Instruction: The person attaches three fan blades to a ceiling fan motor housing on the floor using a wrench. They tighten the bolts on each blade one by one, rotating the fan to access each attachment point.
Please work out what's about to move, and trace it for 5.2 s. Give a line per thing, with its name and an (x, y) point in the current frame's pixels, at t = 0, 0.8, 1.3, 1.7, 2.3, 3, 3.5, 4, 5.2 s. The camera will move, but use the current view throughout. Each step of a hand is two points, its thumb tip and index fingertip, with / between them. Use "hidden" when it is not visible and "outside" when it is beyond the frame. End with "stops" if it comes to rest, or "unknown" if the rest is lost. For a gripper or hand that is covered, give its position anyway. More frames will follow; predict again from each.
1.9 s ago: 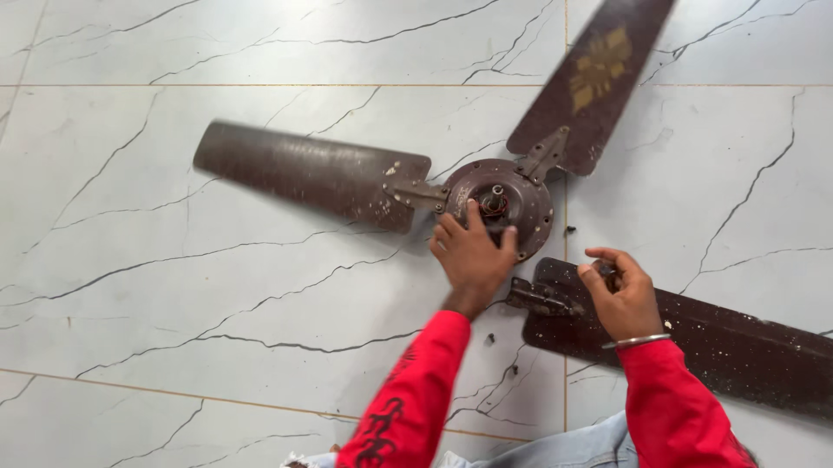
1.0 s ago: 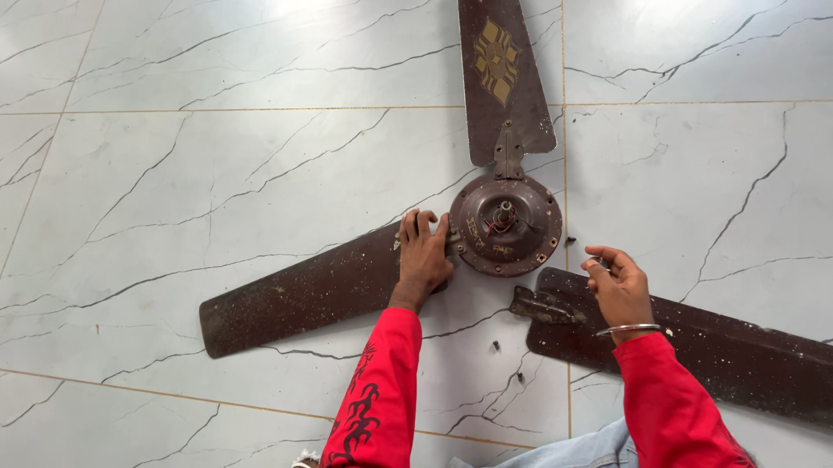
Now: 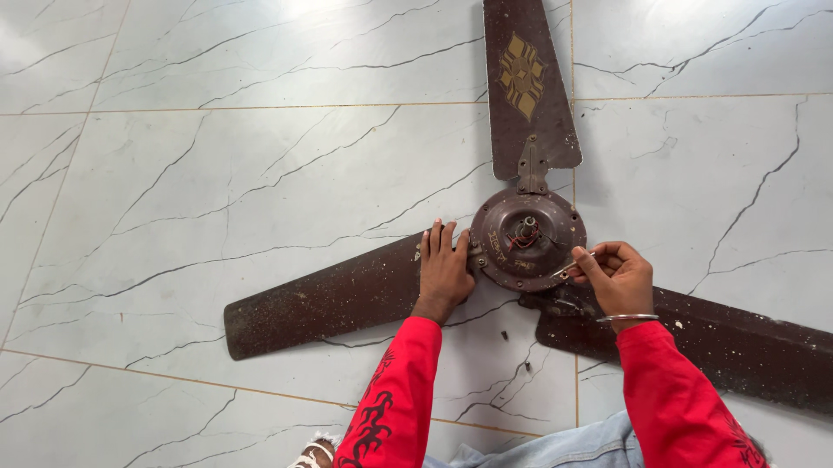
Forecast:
brown ceiling fan motor with two attached blades: (527, 238) (526, 237) (537, 234) (538, 231) (542, 233) stops
small silver wrench: (574, 264) (558, 267) (524, 267) (505, 248) (502, 250) (511, 253) (504, 251) (506, 252) (516, 249)
left hand: (461, 268)/(465, 230) (472, 272)/(463, 234) (482, 272)/(472, 233) (483, 270)/(477, 234) (486, 270)/(480, 232) (491, 271)/(481, 238) (488, 273)/(481, 237) (491, 274)/(483, 237) (491, 267)/(485, 237)
right hand: (580, 250)/(588, 252) (565, 260)/(570, 256) (531, 269)/(528, 261) (510, 252)/(514, 248) (520, 255)/(512, 244) (512, 250)/(528, 255) (524, 256)/(513, 242) (522, 252)/(519, 242) (514, 252)/(528, 259)

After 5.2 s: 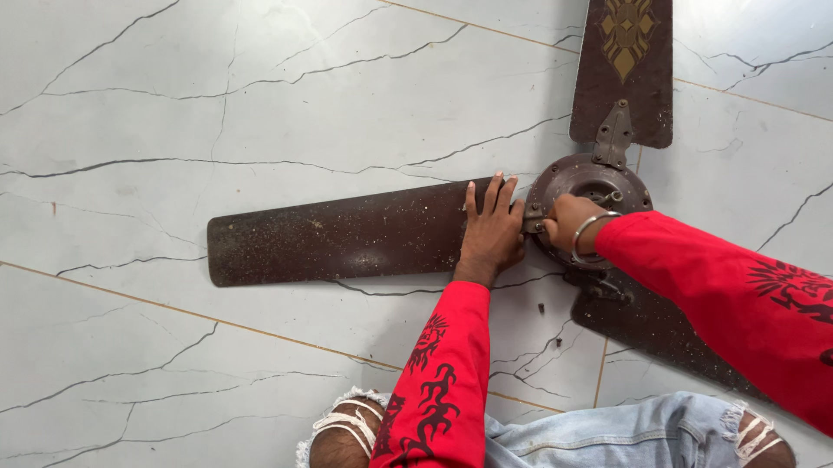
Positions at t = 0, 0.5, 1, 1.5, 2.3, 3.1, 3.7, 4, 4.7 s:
right hand: (546, 226)/(554, 235) (554, 227)/(564, 231) (562, 222)/(559, 222) (558, 216)/(572, 222) (559, 217)/(569, 219) (565, 222)/(573, 241) (571, 234)/(587, 228) (569, 231)/(578, 225) (565, 227)/(554, 216)

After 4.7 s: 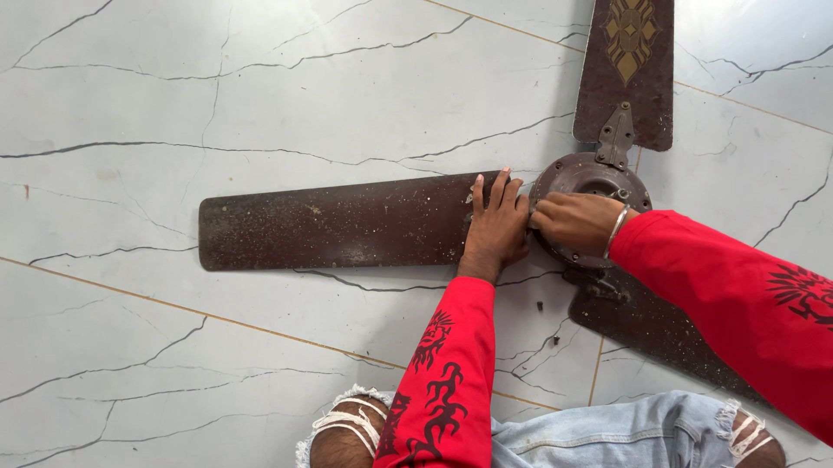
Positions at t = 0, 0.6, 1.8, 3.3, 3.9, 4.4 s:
brown ceiling fan motor with two attached blades: (590, 208) (589, 208) (587, 208) (579, 211) (571, 211) (565, 210)
left hand: (519, 234)/(521, 198) (519, 233)/(519, 199) (516, 230)/(517, 198) (507, 231)/(510, 197) (497, 226)/(504, 195) (493, 224)/(500, 192)
right hand: (557, 226)/(547, 215) (560, 219)/(563, 221) (556, 223)/(550, 221) (536, 219)/(539, 205) (544, 213)/(555, 201) (545, 214)/(556, 201)

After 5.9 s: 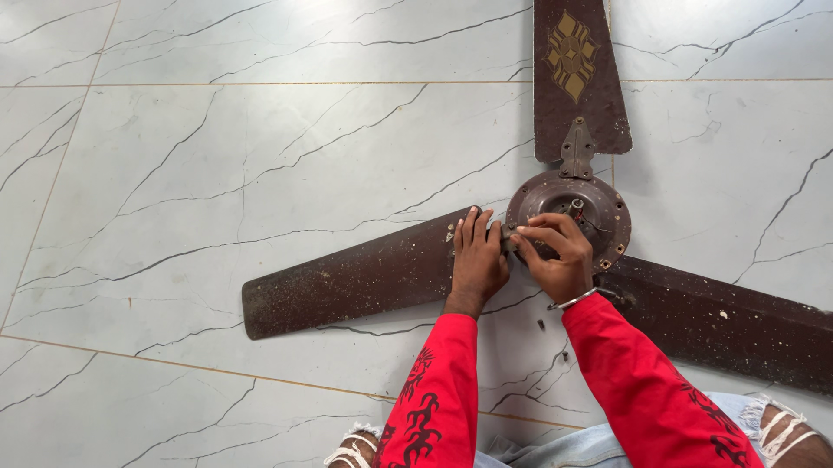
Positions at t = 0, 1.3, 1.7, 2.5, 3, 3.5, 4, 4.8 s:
right hand: (514, 238)/(522, 229) (515, 239)/(523, 226) (511, 242)/(521, 229) (521, 235)/(527, 217) (515, 238)/(521, 226) (532, 240)/(546, 237) (539, 237)/(541, 234) (542, 238)/(547, 231)

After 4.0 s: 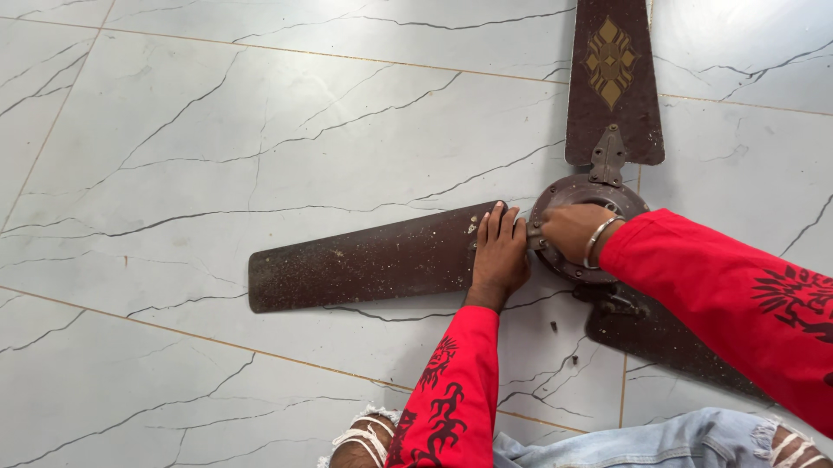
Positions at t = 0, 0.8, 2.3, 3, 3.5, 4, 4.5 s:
right hand: (554, 239)/(555, 236) (558, 240)/(562, 234) (564, 238)/(567, 236) (559, 238)/(557, 232) (549, 242)/(549, 239) (547, 237)/(533, 234) (555, 240)/(556, 238)

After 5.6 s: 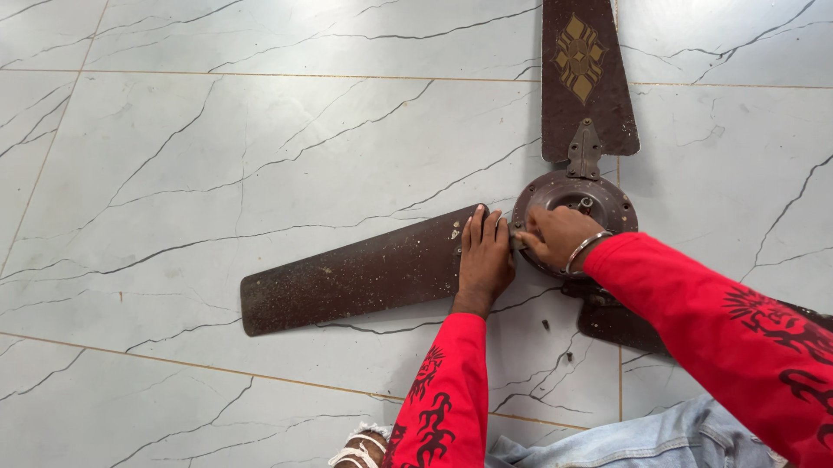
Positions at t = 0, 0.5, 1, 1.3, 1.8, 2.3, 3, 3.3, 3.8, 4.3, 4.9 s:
right hand: (524, 237)/(539, 228) (530, 226)/(536, 226) (525, 247)/(541, 236) (526, 245)/(523, 232) (531, 252)/(523, 231) (526, 252)/(528, 229) (543, 227)/(541, 221) (530, 221)/(529, 217) (531, 222)/(543, 222) (534, 222)/(548, 216) (537, 226)/(549, 231)

